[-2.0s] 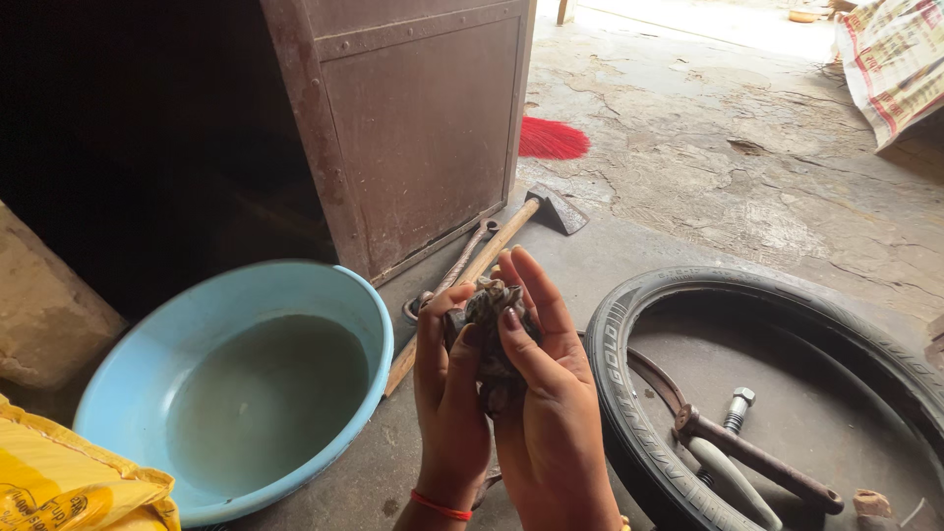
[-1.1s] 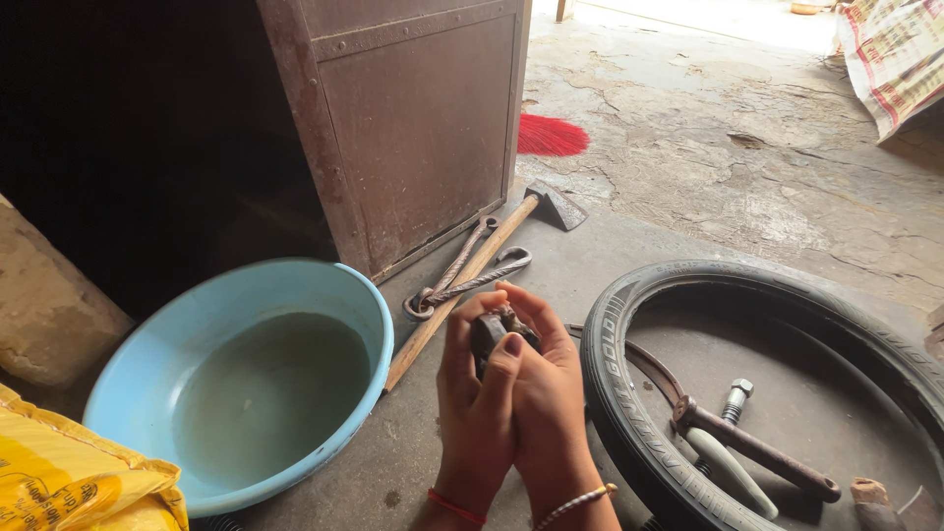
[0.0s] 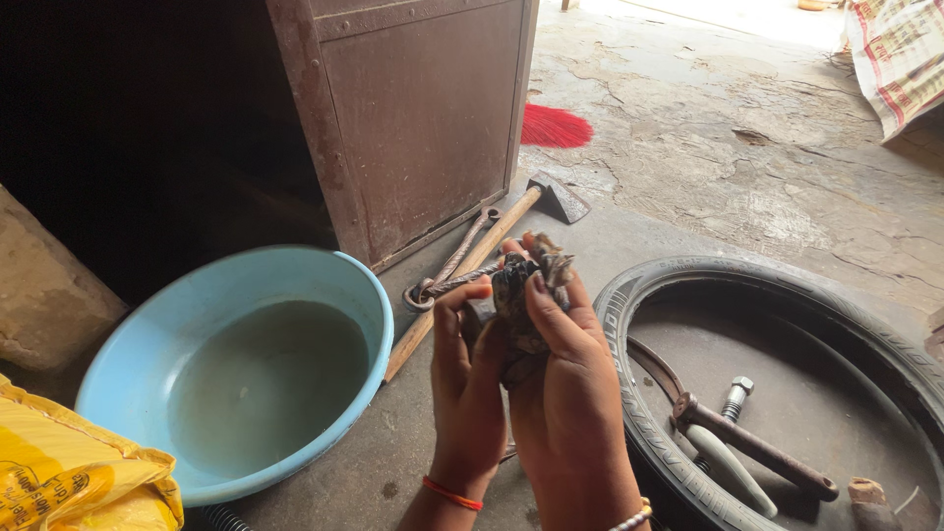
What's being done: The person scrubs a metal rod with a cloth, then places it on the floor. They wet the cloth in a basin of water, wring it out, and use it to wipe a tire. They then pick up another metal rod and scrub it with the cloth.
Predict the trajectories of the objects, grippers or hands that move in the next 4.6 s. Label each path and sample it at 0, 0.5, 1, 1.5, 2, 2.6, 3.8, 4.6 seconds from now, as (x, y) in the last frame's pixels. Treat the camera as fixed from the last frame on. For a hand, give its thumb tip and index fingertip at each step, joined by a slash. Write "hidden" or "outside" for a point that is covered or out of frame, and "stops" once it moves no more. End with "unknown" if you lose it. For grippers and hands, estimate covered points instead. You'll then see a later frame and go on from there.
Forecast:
dark grey wet cloth: (528, 292) (502, 301) (493, 303) (512, 329) (544, 319) (428, 306) (424, 334) (509, 350)
linked twisted metal rod with hooked ends: (509, 442) (481, 321) (481, 313) (499, 460) (492, 460) (490, 416) (484, 420) (517, 426)
left hand: (494, 318)/(490, 292) (491, 329)/(483, 290) (494, 330)/(490, 260) (501, 341)/(522, 267) (517, 328)/(558, 278) (376, 284)/(411, 269) (369, 282)/(387, 307) (503, 305)/(492, 329)
right hand: (538, 277)/(519, 236) (485, 316)/(485, 259) (497, 318)/(484, 281) (496, 337)/(482, 303) (602, 278)/(580, 243) (526, 284)/(502, 252) (531, 279)/(494, 255) (530, 303)/(514, 269)

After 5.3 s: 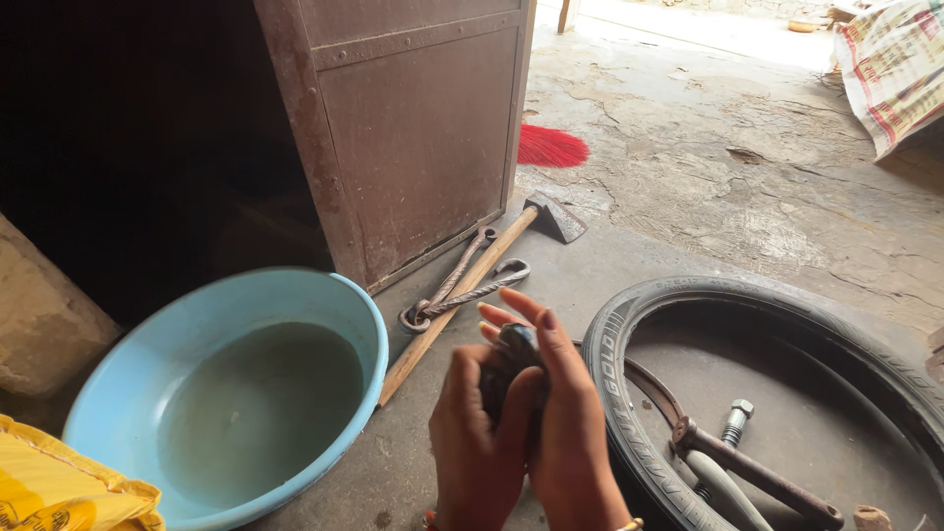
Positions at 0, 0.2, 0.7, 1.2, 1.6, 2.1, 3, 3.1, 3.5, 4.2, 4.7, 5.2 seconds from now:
dark grey wet cloth: (506, 369) (531, 366) (484, 349) (498, 375) (469, 372) (437, 364) (458, 386) (454, 411) (467, 396) (458, 450) (459, 352) (448, 395)
linked twisted metal rod with hooked ends: (531, 435) (443, 506) (509, 433) (514, 420) (488, 410) (484, 435) (468, 467) (467, 470) (474, 423) (472, 448) (494, 486) (487, 421)
left hand: (534, 368)/(507, 359) (567, 362)/(547, 382) (469, 311)/(451, 249) (479, 355)/(492, 320) (437, 353)/(472, 351) (386, 304)/(408, 315) (432, 340)/(450, 374) (433, 358)/(447, 396) (437, 364)/(479, 368) (434, 399)/(455, 438) (492, 325)/(492, 315) (456, 378)/(472, 364)
right hand: (553, 321)/(509, 302) (589, 316)/(534, 301) (559, 326)/(512, 310) (527, 323)/(495, 297) (496, 323)/(451, 307) (503, 323)/(463, 300) (491, 332)/(454, 298) (493, 336)/(457, 308) (490, 330)/(453, 312) (491, 336)/(451, 327) (510, 330)/(467, 306) (497, 334)/(457, 299)

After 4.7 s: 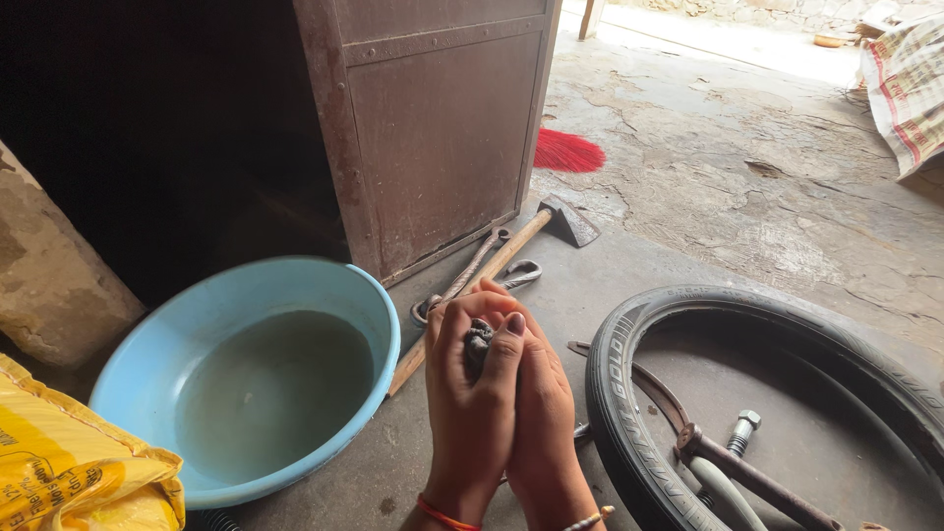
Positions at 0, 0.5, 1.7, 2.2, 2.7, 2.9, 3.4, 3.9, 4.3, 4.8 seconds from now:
dark grey wet cloth: (478, 344) (464, 386) (473, 353) (463, 348) (465, 329) (443, 327) (469, 344) (493, 368) (430, 334) (469, 359)
linked twisted metal rod with hooked ends: (504, 475) (501, 412) (490, 422) (438, 508) (492, 476) (470, 468) (498, 452) (509, 471) (452, 479) (497, 454)
left hand: (511, 319)/(511, 310) (472, 370)/(487, 357) (419, 307)/(462, 307) (477, 332)/(468, 287) (442, 312)/(462, 340) (419, 300)/(448, 329) (468, 356)/(484, 314) (472, 331)/(489, 328) (411, 309)/(432, 331) (467, 362)/(478, 330)
right hand: (528, 325)/(485, 300) (515, 329)/(477, 293) (506, 325)/(467, 310) (508, 326)/(473, 288) (479, 337)/(462, 284) (457, 342)/(440, 286) (499, 320)/(481, 281) (494, 331)/(478, 284) (440, 343)/(420, 296) (497, 326)/(480, 282)

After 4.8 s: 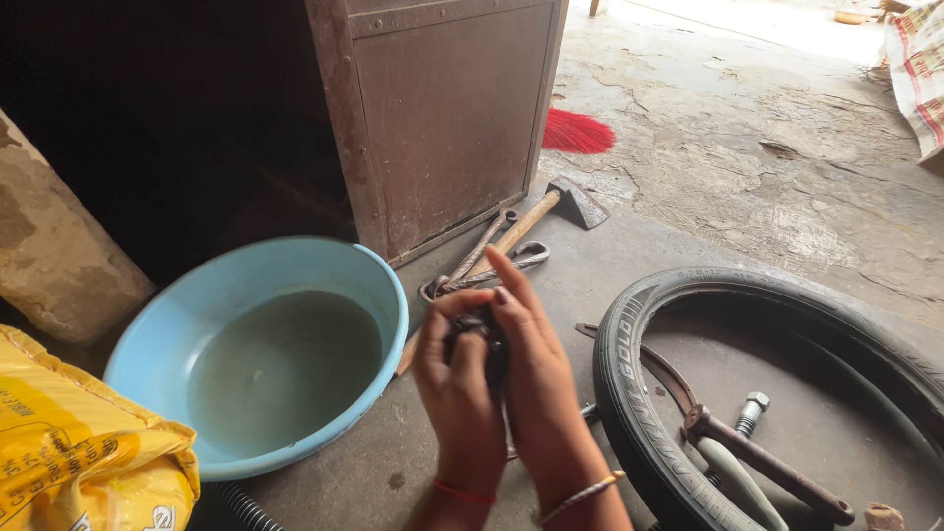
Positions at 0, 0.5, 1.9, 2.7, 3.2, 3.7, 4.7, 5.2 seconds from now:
dark grey wet cloth: (478, 333) hidden (481, 343) (503, 348) (479, 334) (430, 319) (514, 341) (440, 351)
linked twisted metal rod with hooked ends: (506, 428) (499, 453) (491, 468) (505, 434) (523, 459) (465, 440) (520, 443) (456, 456)
left hand: (476, 336)/(487, 304) (444, 304)/(471, 302) (460, 293)/(483, 312) (482, 317)/(498, 315) (476, 330)/(459, 282) (388, 262)/(425, 299) (497, 310)/(513, 305) (420, 295)/(451, 302)
right hand: (506, 301)/(489, 257) (480, 306)/(458, 265) (488, 314)/(469, 259) (520, 305)/(503, 257) (504, 311)/(484, 262) (450, 318)/(440, 259) (527, 308)/(506, 261) (448, 316)/(430, 264)

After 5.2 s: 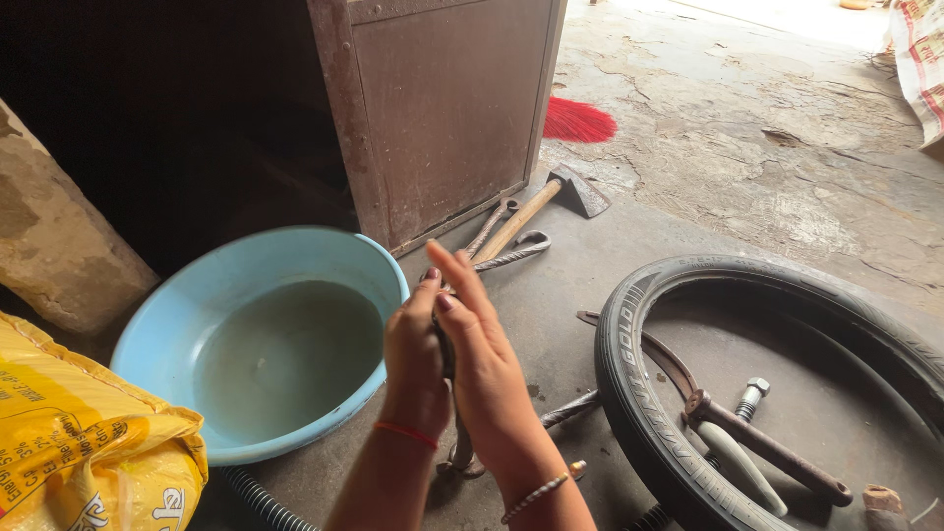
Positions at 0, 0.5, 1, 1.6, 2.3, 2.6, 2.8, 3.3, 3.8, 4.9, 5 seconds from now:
dark grey wet cloth: (444, 336) (545, 333) (444, 304) (474, 315) (475, 324) (471, 306) (471, 298) (473, 322) (490, 342) (479, 461) (478, 462)
linked twisted metal rod with hooked ends: (462, 435) (463, 452) (502, 447) (505, 439) (460, 458) (457, 456) (456, 455) (451, 452) (520, 378) (522, 391) (521, 390)
left hand: (424, 281)/(455, 288) (524, 294)/(534, 289) (463, 262)/(480, 279) (448, 288)/(461, 291) (484, 293)/(492, 292) (494, 277)/(495, 277) (498, 270)/(496, 257) (476, 296)/(498, 274) (487, 322)/(496, 312) (460, 435)/(459, 437) (457, 437)/(457, 439)
right hand: (452, 299)/(434, 249) (540, 288)/(510, 245) (501, 294)/(475, 250) (499, 295)/(477, 245) (521, 284)/(496, 243) (510, 288)/(485, 244) (512, 289)/(483, 241) (521, 287)/(493, 249) (533, 280)/(506, 258) (593, 261)/(538, 253) (592, 264)/(533, 255)

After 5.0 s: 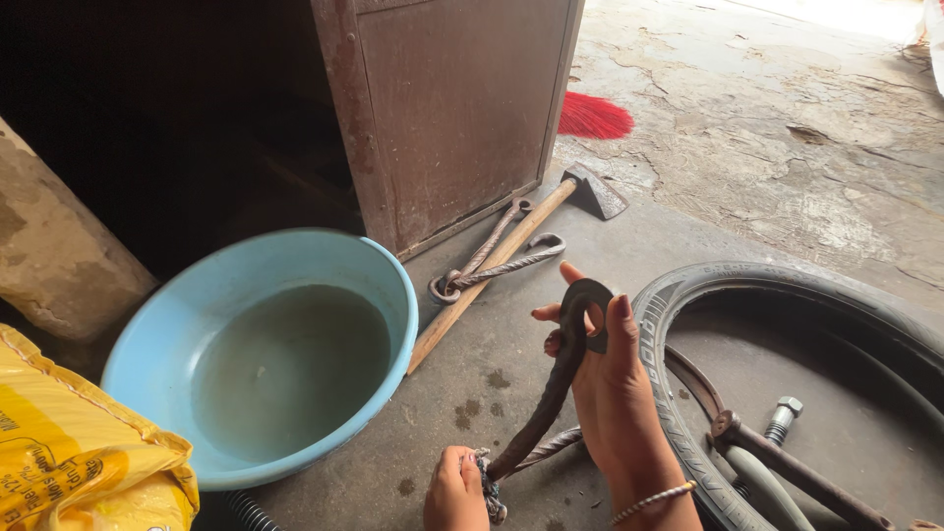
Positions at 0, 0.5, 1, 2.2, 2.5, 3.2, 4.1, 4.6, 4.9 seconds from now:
dark grey wet cloth: (490, 487) (492, 500) (485, 477) hidden hidden (460, 495) (442, 479) (452, 443) (469, 353)
linked twisted metal rod with hooked ends: (540, 419) (553, 429) (560, 421) (504, 400) (515, 425) (492, 433) (456, 436) (471, 398) (483, 327)
left hand: (469, 459)/(468, 461) (480, 470)/(477, 468) (469, 454)/(482, 447) unknown
right hand: (631, 297)/(558, 277) (623, 323)/(578, 318) (593, 350)/(576, 360) (551, 417)/(555, 427) (539, 471)/(545, 470) (536, 453)/(554, 475) (489, 421)/(507, 446) (503, 397)/(511, 420) (518, 318)/(526, 340)

